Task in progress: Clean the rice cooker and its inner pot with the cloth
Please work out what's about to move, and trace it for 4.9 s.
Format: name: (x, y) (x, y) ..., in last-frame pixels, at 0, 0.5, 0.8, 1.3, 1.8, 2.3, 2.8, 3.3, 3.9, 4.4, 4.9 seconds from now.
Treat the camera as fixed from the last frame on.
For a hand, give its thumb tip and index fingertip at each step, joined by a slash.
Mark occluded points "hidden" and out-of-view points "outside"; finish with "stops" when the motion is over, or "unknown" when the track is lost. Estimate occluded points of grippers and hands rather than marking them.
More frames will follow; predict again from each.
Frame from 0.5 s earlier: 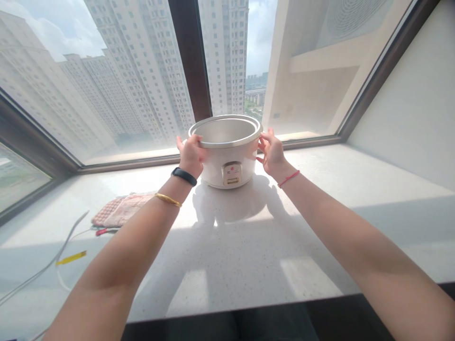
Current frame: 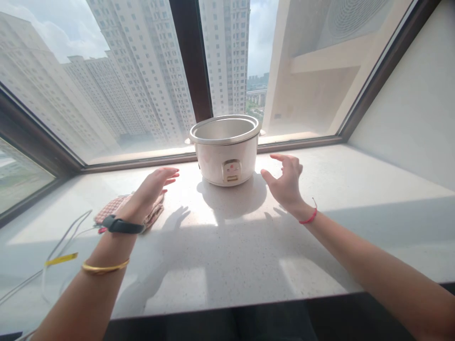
metal inner pot: (225, 130) (225, 130) (225, 130) (225, 130) (228, 129) (227, 128) (226, 124) (215, 148) (187, 212) (208, 212) (208, 215)
pink checkered cloth: (124, 211) (206, 210) (240, 219) (259, 210) (259, 210) (259, 210) (259, 210) (259, 210) (265, 200) (210, 199) (221, 215)
left hand: (179, 162)/(183, 166) (211, 243)/(213, 223) (220, 170)/(211, 161) unknown
right hand: (262, 167)/(270, 156) (246, 209)/(241, 210) (247, 221)/(253, 213) (267, 210)/(270, 206) (265, 209)/(265, 201) (265, 208)/(262, 198) (265, 207)/(263, 200) (261, 205)/(260, 194) (268, 206)/(260, 189) (226, 222)/(219, 196) unknown

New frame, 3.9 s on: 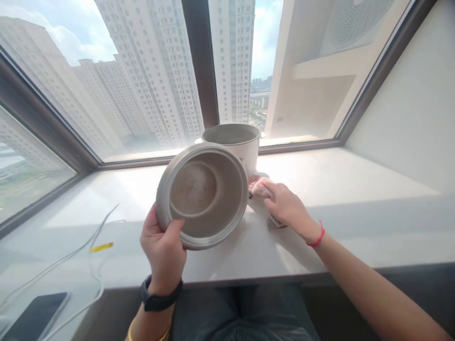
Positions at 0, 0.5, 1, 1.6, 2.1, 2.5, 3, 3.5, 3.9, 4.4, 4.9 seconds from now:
metal inner pot: (203, 196) (218, 197) (219, 199) (220, 200) (220, 205) (224, 202) (220, 207) (223, 205) (220, 205) (216, 209) (225, 204)
pink checkered cloth: (264, 194) (218, 190) (227, 204) (239, 222) (227, 237) (242, 221) (229, 234) (241, 229) (243, 219) (237, 226) (248, 224)
left hand: (182, 213)/(164, 194) (203, 217)/(186, 195) unknown
right hand: (267, 199)/(260, 186) (231, 211)/(225, 189) unknown

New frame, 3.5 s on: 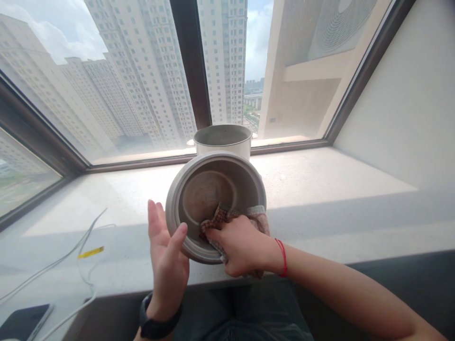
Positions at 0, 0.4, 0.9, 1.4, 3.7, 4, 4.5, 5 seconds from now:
metal inner pot: (215, 207) (210, 207) (208, 210) (217, 205) (220, 209) (219, 209) (223, 212) (220, 210)
pink checkered cloth: (233, 229) (235, 220) (229, 226) (240, 224) (207, 221) (221, 194) (255, 256) (287, 197)
right hand: (226, 264)/(207, 238) (233, 256)/(213, 235) (224, 263)/(205, 240) (238, 257)/(215, 238) (191, 237)/(180, 215) (199, 212)/(188, 198) (225, 249)/(230, 232) (287, 183)/(282, 171)

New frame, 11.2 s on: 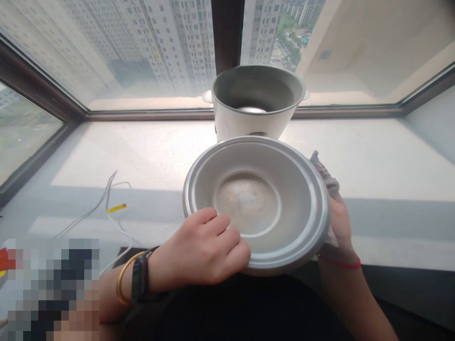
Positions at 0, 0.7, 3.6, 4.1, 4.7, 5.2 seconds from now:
white rice cooker body: (256, 104) (256, 104) (256, 104) (256, 104) (251, 106) (235, 132)
metal inner pot: (256, 205) (238, 194) hidden (394, 120) stops
pink checkered cloth: hidden (296, 209) (290, 216) (290, 216) (292, 214) (280, 129)
left hand: (240, 241)/(226, 255) (232, 223)/(224, 237) (190, 197)/(167, 182) (212, 101)/(213, 110) (213, 101)/(210, 87) (200, 126)/(195, 82)

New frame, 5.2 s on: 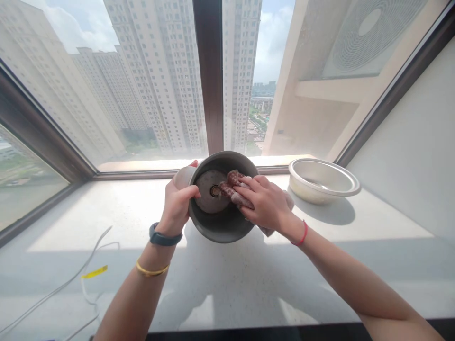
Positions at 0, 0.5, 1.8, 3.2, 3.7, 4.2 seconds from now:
white rice cooker body: (222, 196) (229, 198) (227, 201) (229, 201) (228, 198) (232, 195)
pink checkered cloth: (245, 194) (229, 254) (219, 192) (214, 216) (262, 171) (260, 235)
left hand: (200, 190)/(197, 164) (215, 201)/(211, 172) (196, 177)/(208, 172) (189, 174)/(202, 171) (192, 168)/(204, 168) (194, 162)/(206, 164)
right hand: (243, 202)/(238, 189) (211, 217)/(200, 226) (228, 177)/(227, 163) (203, 190)/(198, 183) (241, 189)/(229, 196) (224, 219)/(227, 222)

